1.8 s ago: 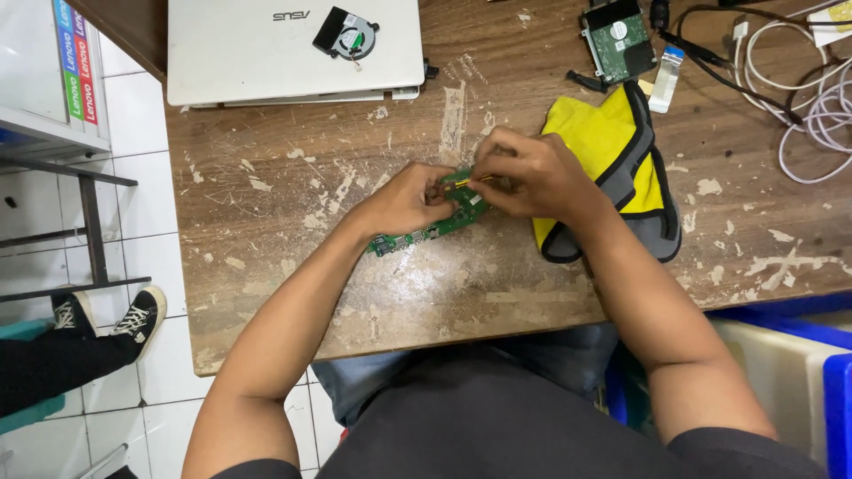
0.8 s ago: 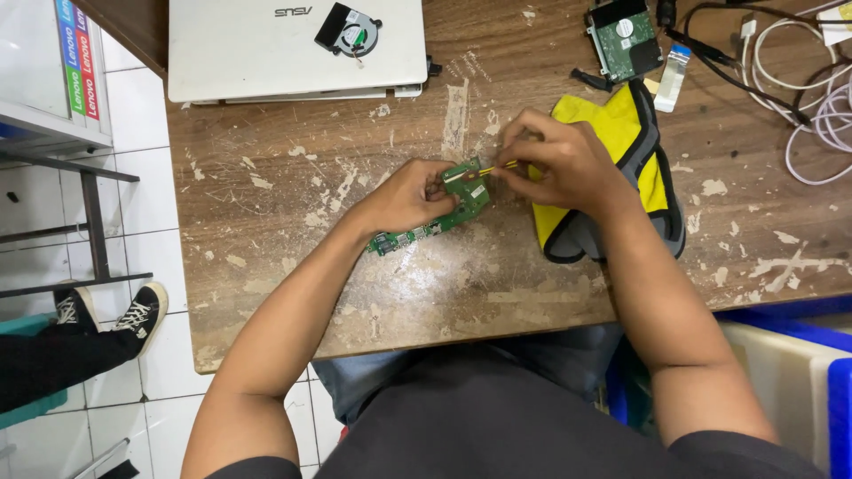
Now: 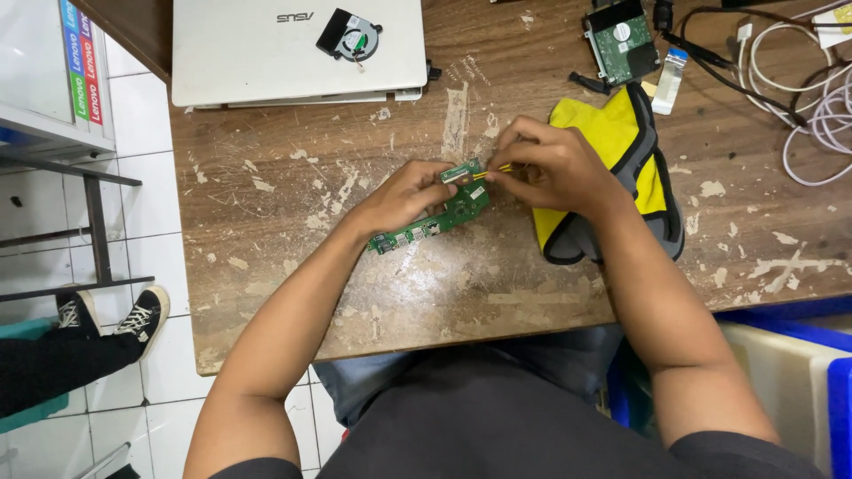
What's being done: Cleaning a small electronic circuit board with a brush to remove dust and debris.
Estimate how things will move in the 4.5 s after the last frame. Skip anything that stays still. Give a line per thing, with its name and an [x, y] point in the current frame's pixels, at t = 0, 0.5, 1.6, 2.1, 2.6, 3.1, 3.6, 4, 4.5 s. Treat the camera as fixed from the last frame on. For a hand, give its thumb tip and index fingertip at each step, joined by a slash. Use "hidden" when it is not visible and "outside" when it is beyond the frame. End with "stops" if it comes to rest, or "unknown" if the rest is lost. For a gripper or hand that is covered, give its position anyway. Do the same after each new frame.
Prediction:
green circuit board: [458, 209] [457, 205] [475, 198] [479, 199] [481, 200] [482, 204] stops
left hand: [453, 193]/[470, 189] [446, 168]/[460, 185] [454, 164]/[465, 179] [451, 169]/[462, 177] [453, 169]/[464, 180] [449, 187]/[456, 195] [453, 184]/[463, 189] stops
right hand: [491, 176]/[494, 172] [499, 157]/[498, 155] [494, 161]/[490, 162] [488, 164]/[485, 163] [496, 156]/[494, 154] [495, 160]/[495, 156] [483, 167]/[480, 166] [485, 168]/[482, 166] [495, 167]/[492, 164]

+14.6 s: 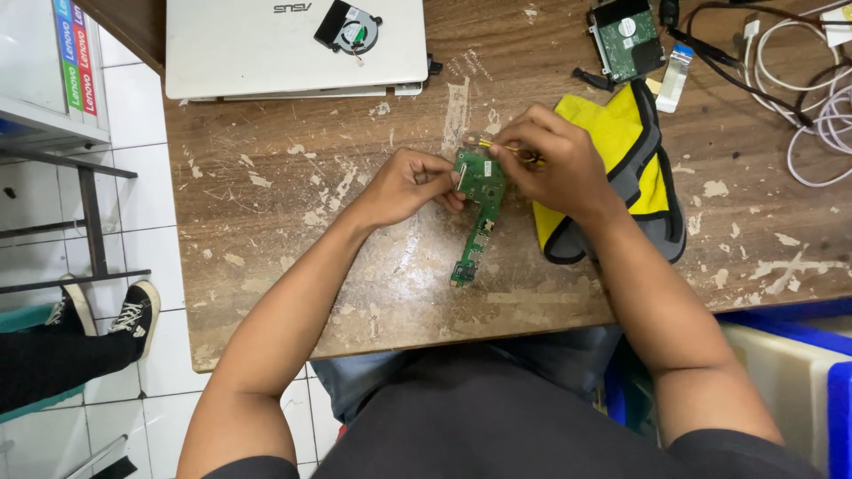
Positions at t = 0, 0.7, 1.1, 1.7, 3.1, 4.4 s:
green circuit board: [486, 204] [485, 202] [484, 200] [485, 202] [475, 144] [464, 134]
small yellow-handled brush: [498, 146] [485, 165] [484, 171] [480, 165] [493, 146] [467, 160]
left hand: [456, 177]/[468, 183] [455, 176]/[467, 181] [455, 173]/[466, 181] [456, 176]/[465, 184] [441, 153]/[444, 152] [445, 160]/[435, 127]
right hand: [495, 146]/[496, 147] [486, 167]/[486, 165] [483, 175]/[486, 171] [481, 169]/[484, 166] [495, 144]/[495, 145] [475, 165]/[472, 164]

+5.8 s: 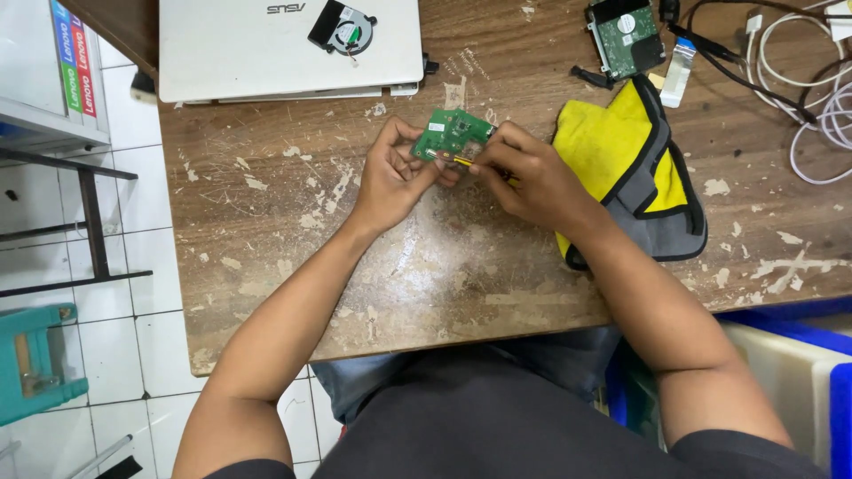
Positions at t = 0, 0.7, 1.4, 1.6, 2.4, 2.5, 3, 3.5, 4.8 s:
green circuit board: [457, 136] [459, 144] [458, 146] [455, 141] [469, 150] [468, 155] [456, 173] [443, 178] [442, 178]
small yellow-handled brush: [467, 162] [461, 168] [477, 152] [477, 154] [489, 153] [489, 152] [480, 161] [462, 183] [465, 171]
left hand: [442, 163]/[427, 135] [450, 174]/[436, 144] [452, 175]/[438, 146] [447, 165]/[431, 139] [437, 159]/[433, 137] [433, 155]/[436, 135] [426, 142]/[443, 135] [418, 137]/[438, 139] [414, 140]/[433, 139]
right hand: [479, 166]/[481, 170] [471, 172]/[474, 174] [485, 157]/[488, 161] [484, 160]/[489, 163] [491, 157]/[500, 157] [491, 155]/[502, 157] [482, 162]/[496, 164] [467, 186]/[477, 191] [469, 177]/[481, 179]

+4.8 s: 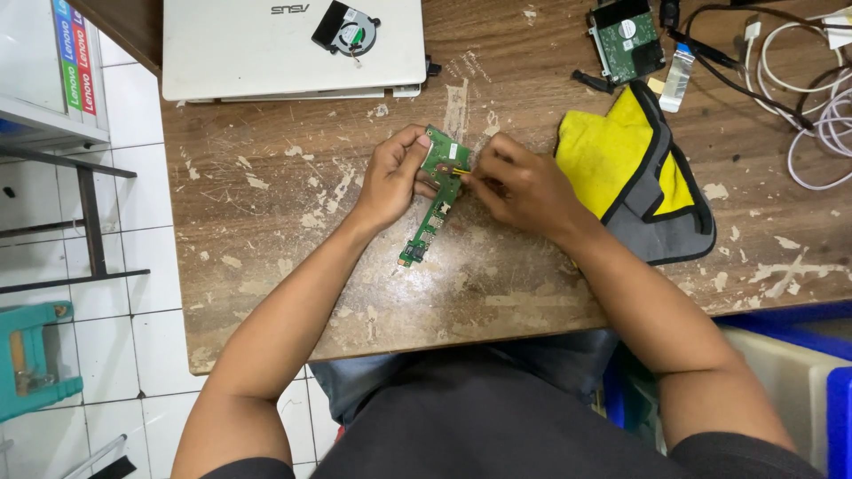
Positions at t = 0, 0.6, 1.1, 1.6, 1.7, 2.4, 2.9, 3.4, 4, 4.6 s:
left hand: [416, 141]/[434, 141] [414, 134]/[431, 130] [418, 139]/[434, 133] [422, 140]/[436, 130] [419, 140]/[435, 131] [420, 138]/[435, 128] [427, 138]/[445, 129] [446, 157]/[445, 130] [453, 167]/[446, 133] [456, 172]/[452, 130]
right hand: [470, 179]/[482, 181] [479, 176]/[489, 178] [480, 172]/[492, 176] [476, 172]/[488, 176] [483, 166]/[497, 170] [477, 172]/[490, 176] [478, 171]/[490, 175] [472, 180]/[486, 184] [476, 176]/[486, 179] [473, 182]/[483, 185]

